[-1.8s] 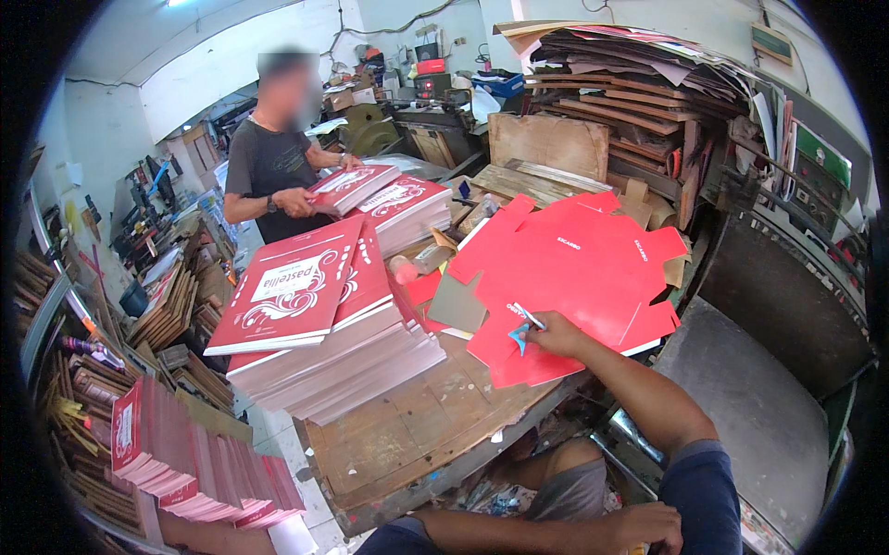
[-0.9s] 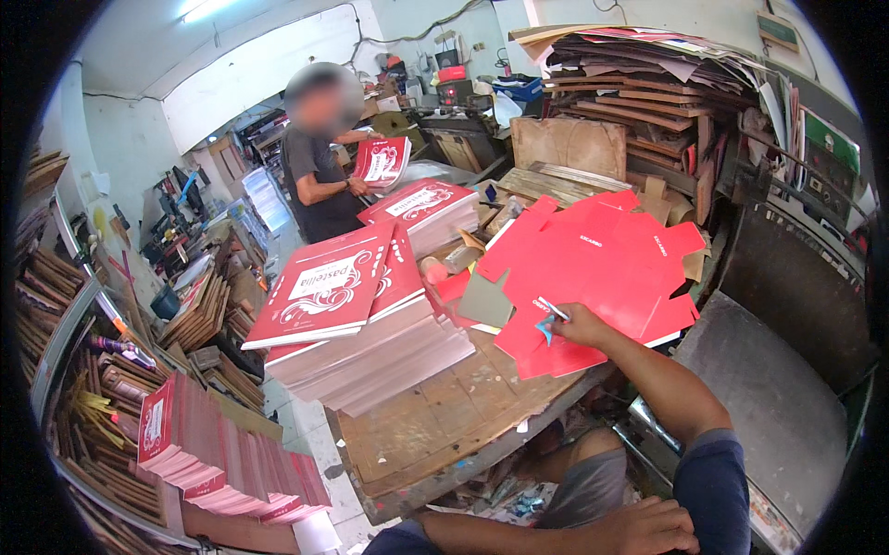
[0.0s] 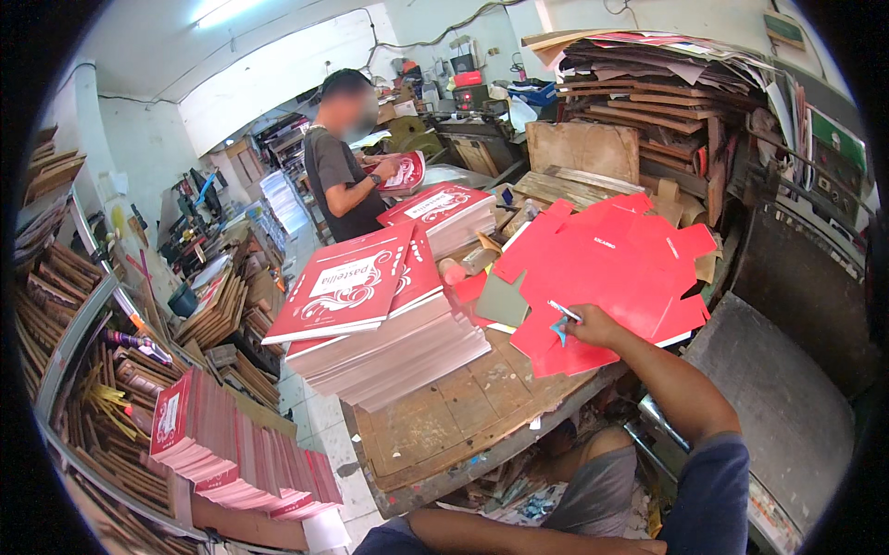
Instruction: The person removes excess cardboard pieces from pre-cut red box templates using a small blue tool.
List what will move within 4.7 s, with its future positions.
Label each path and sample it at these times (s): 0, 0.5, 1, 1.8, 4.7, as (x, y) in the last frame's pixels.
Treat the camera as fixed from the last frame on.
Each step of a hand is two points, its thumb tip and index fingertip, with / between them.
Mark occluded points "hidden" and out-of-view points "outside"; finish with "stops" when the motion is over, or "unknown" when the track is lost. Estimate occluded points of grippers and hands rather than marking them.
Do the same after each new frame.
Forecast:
left hand: outside outside/(686, 547) outside/(686, 553) outside unknown

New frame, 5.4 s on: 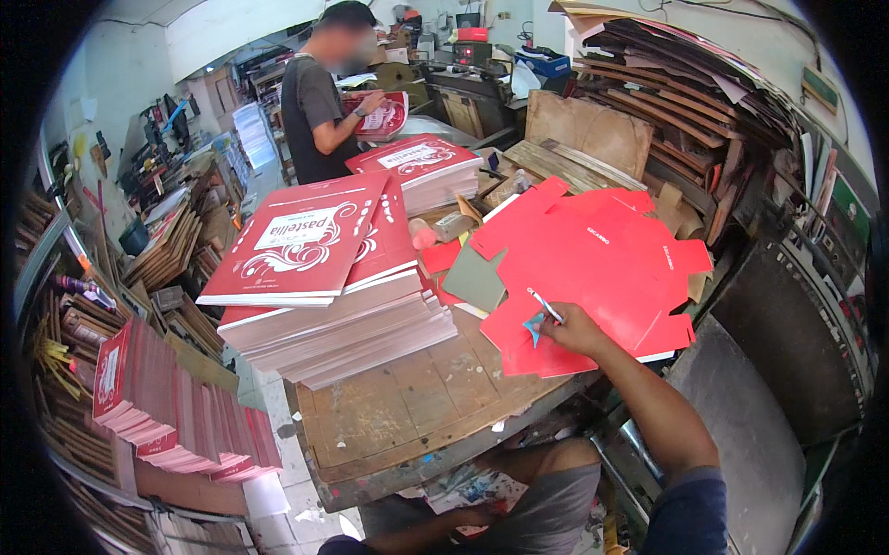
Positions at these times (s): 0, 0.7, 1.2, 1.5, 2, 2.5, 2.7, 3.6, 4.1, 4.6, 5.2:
blue and white pen-like tool: (547, 307) (542, 313) (549, 301) (575, 289) (561, 314) (555, 315) (553, 314) (548, 309) (505, 316) (482, 319) (477, 330)
left hand: (509, 513)/(512, 510) (510, 506)/(517, 499) (508, 314)/(501, 304) (517, 323)/(512, 312) (538, 344)/(533, 340) (530, 339)/(529, 338) (524, 333)/(522, 342) (524, 337)/(522, 340) (488, 316)/(488, 317) (436, 294)/(443, 287) (461, 331)/(463, 321)
right hand: (536, 329)/(541, 326) (534, 331)/(538, 328) (536, 322)/(535, 318) (555, 292)/(541, 304) (539, 310)/(532, 328) (532, 324)/(528, 330) (529, 323)/(525, 331) (528, 322)/(530, 332) (512, 331)/(517, 342) (492, 332)/(495, 340) (494, 347)/(503, 350)

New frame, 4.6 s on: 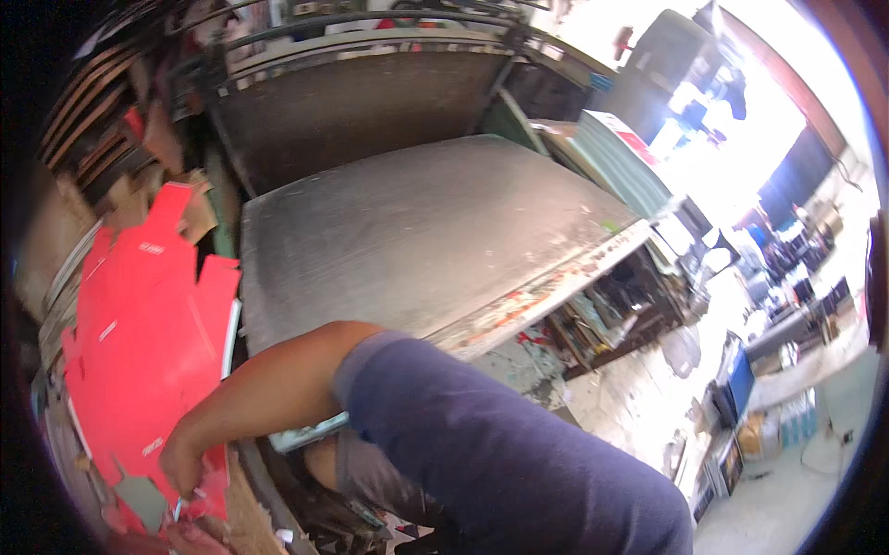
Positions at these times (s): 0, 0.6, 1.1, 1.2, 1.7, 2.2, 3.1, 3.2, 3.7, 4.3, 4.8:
blue and white pen-like tool: (179, 508) (191, 515) (190, 495) (188, 493) (200, 494) (140, 478) (156, 442) (162, 461) (208, 554) (185, 488) (182, 486)
left hand: (167, 521)/(161, 509) (197, 521)/(187, 514) (187, 505)/(190, 503) (186, 502)/(189, 500) (195, 502)/(188, 494) unknown
right hand: (191, 503)/(201, 495) (206, 505)/(212, 488) (201, 488)/(217, 475) (201, 486)/(217, 475) (207, 490)/(221, 476) (159, 480)/(179, 477) (173, 474)/(172, 473) (190, 492)/(187, 489) (220, 513)/(217, 506) (183, 507)/(179, 508) (180, 500)/(179, 501)

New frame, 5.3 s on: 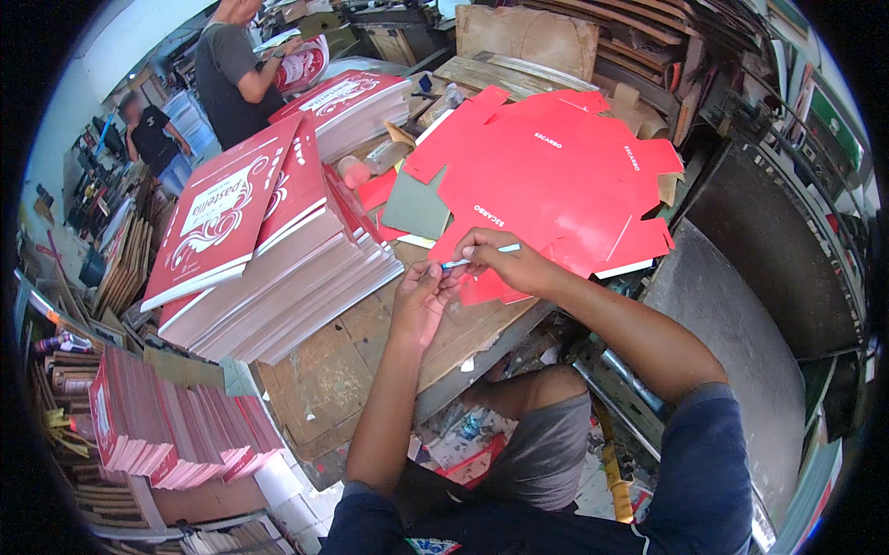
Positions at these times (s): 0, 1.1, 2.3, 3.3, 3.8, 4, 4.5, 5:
blue and white pen-like tool: (479, 257) (460, 225) (470, 231) (471, 240) (463, 234) stops
left hand: (431, 267)/(434, 263) (430, 238)/(442, 241) (465, 254)/(443, 233) (480, 275)/(459, 256) (475, 267)/(459, 261) stops
right hand: (468, 251)/(460, 260) (481, 234)/(488, 216) (654, 134)/(662, 115) (580, 301)/(566, 277) (567, 250)/(580, 224) (565, 260)/(572, 223) (568, 278)/(567, 228) (556, 265)/(560, 230)

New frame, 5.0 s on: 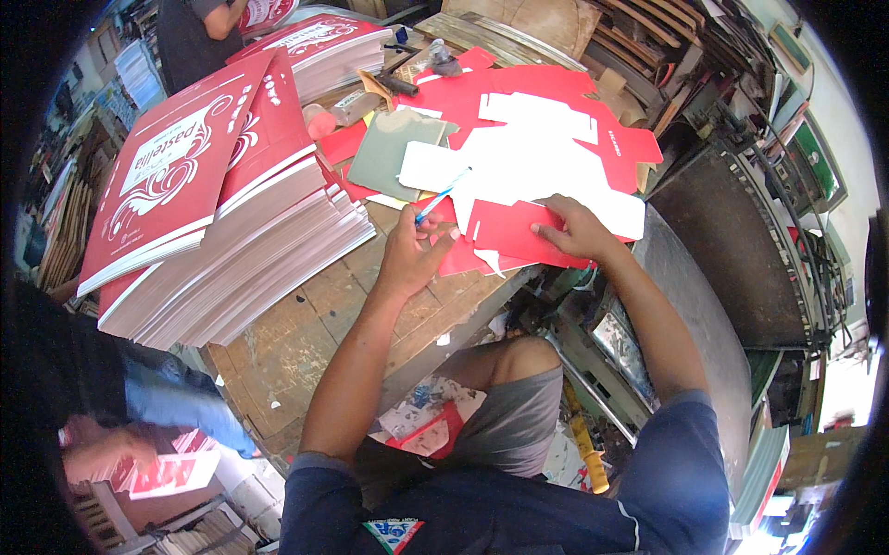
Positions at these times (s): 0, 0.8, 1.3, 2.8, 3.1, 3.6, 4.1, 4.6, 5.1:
blue and white pen-like tool: (442, 196) (499, 218) (559, 218) (441, 176) (456, 175) (473, 184) (470, 187) (388, 165) (378, 132)
red box template with white back: (528, 175) (530, 171) (523, 171) (527, 173) (528, 169) (523, 172) (527, 167) (483, 178) (485, 209)
left hand: (457, 234)/(431, 222) (481, 238)/(469, 217) (518, 228)/(519, 222) (457, 195)/(437, 205) (469, 206)/(449, 201) (473, 216)/(452, 201) (471, 212)/(451, 193) (457, 184)/(425, 184) (419, 193)/(404, 172)
right hand: (534, 238)/(538, 203) (535, 220)/(532, 211) (539, 226)/(545, 223) (546, 231)/(540, 214) (547, 221)/(546, 215) (534, 225)/(546, 180) (528, 222)/(543, 174) (467, 238)/(463, 215) (556, 193)/(567, 173)

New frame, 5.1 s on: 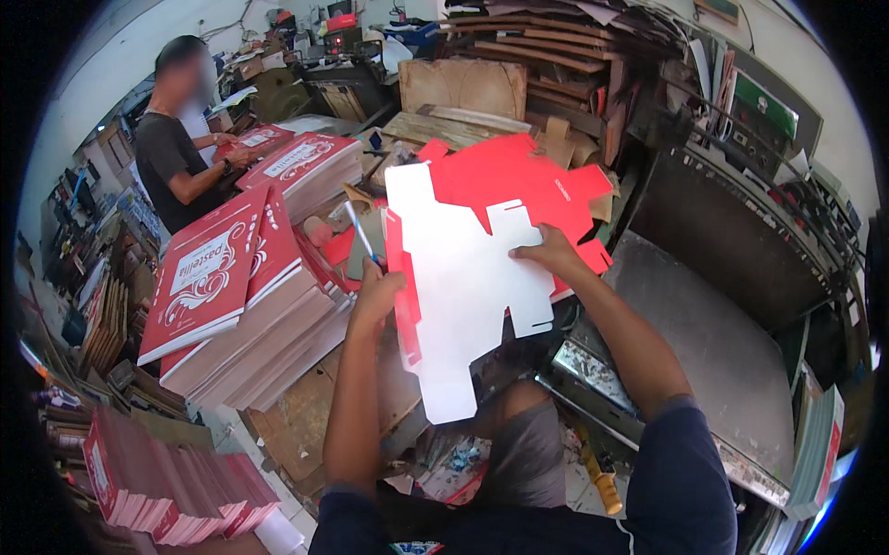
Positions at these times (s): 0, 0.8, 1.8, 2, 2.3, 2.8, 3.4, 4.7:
blue and white pen-like tool: (361, 233) (401, 238) (383, 258) (406, 261) (408, 262) (399, 268) (406, 259) (373, 274)
red box template with white back: (458, 277) (452, 309) (454, 309) (458, 313) (458, 321) (453, 329) (462, 320) (451, 319)
left hand: (401, 275)/(388, 261) (416, 283)/(395, 270) (408, 294)/(389, 287) (426, 296)/(403, 285) (428, 296)/(404, 284) (420, 302)/(396, 290) (429, 309)/(398, 293) (410, 311)/(390, 304)
right hand: (516, 249)/(529, 228) (474, 292)/(480, 266) (477, 290)/(502, 258) (475, 293)/(490, 259) (463, 286)/(463, 264) (448, 286)/(451, 272) (472, 294)/(477, 265) (466, 311)/(472, 275)

